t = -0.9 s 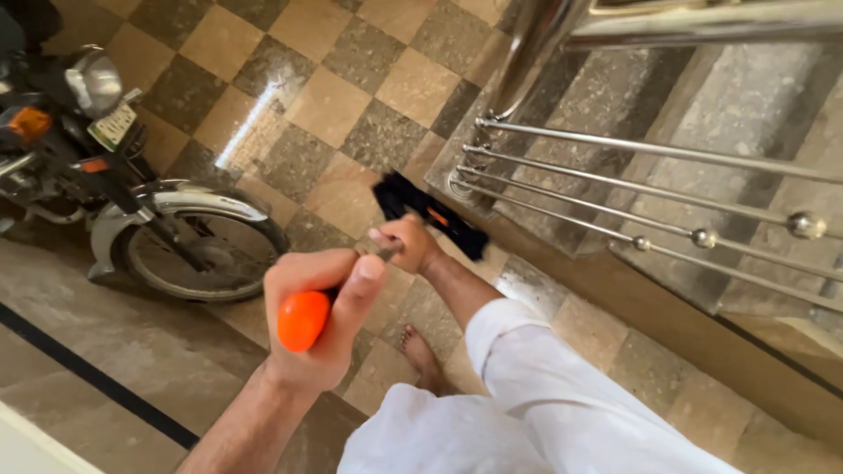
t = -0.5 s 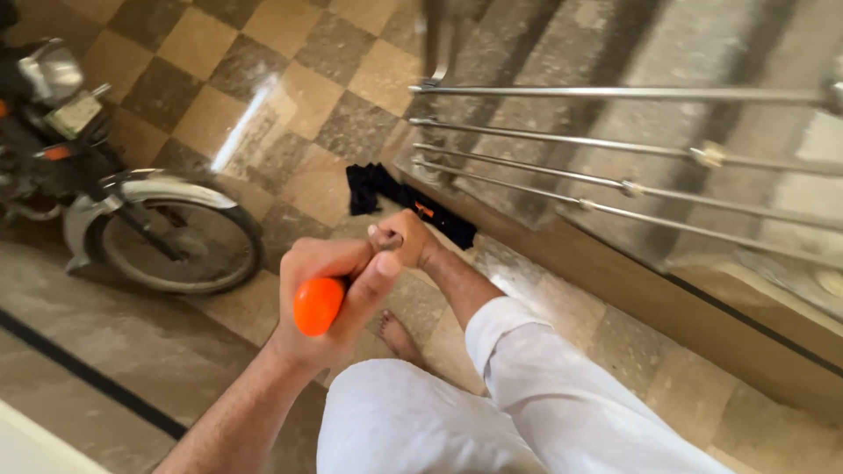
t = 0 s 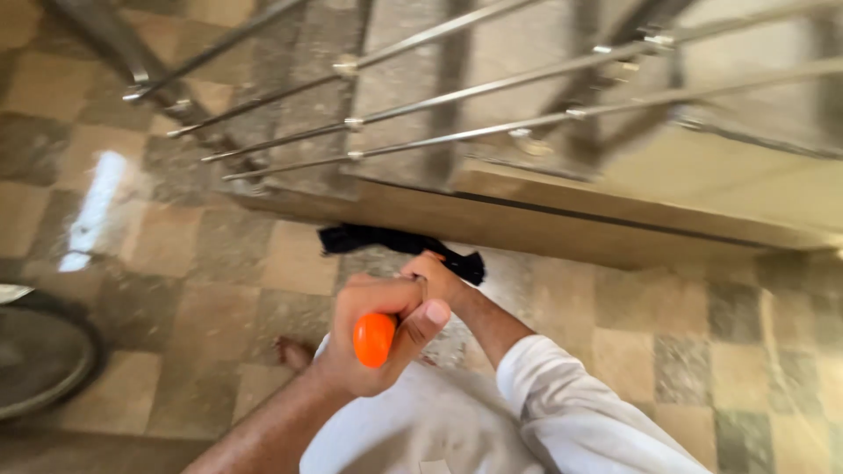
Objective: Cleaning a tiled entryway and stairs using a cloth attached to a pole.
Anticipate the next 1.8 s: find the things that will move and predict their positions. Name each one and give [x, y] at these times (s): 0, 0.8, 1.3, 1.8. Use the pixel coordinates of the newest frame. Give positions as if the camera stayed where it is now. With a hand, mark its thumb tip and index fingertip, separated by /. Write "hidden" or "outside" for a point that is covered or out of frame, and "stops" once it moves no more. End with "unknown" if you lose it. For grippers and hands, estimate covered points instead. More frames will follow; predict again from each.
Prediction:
orange-tipped mop pole with black cloth: [416, 279] [336, 316] [215, 308] [434, 273]
left hand: [443, 313]/[398, 340] [192, 350]/[217, 387] [100, 381]/[111, 393] [520, 335]/[473, 353]
right hand: [414, 301]/[423, 289] [366, 312]/[366, 305] [238, 300]/[254, 299] [402, 266]/[424, 268]

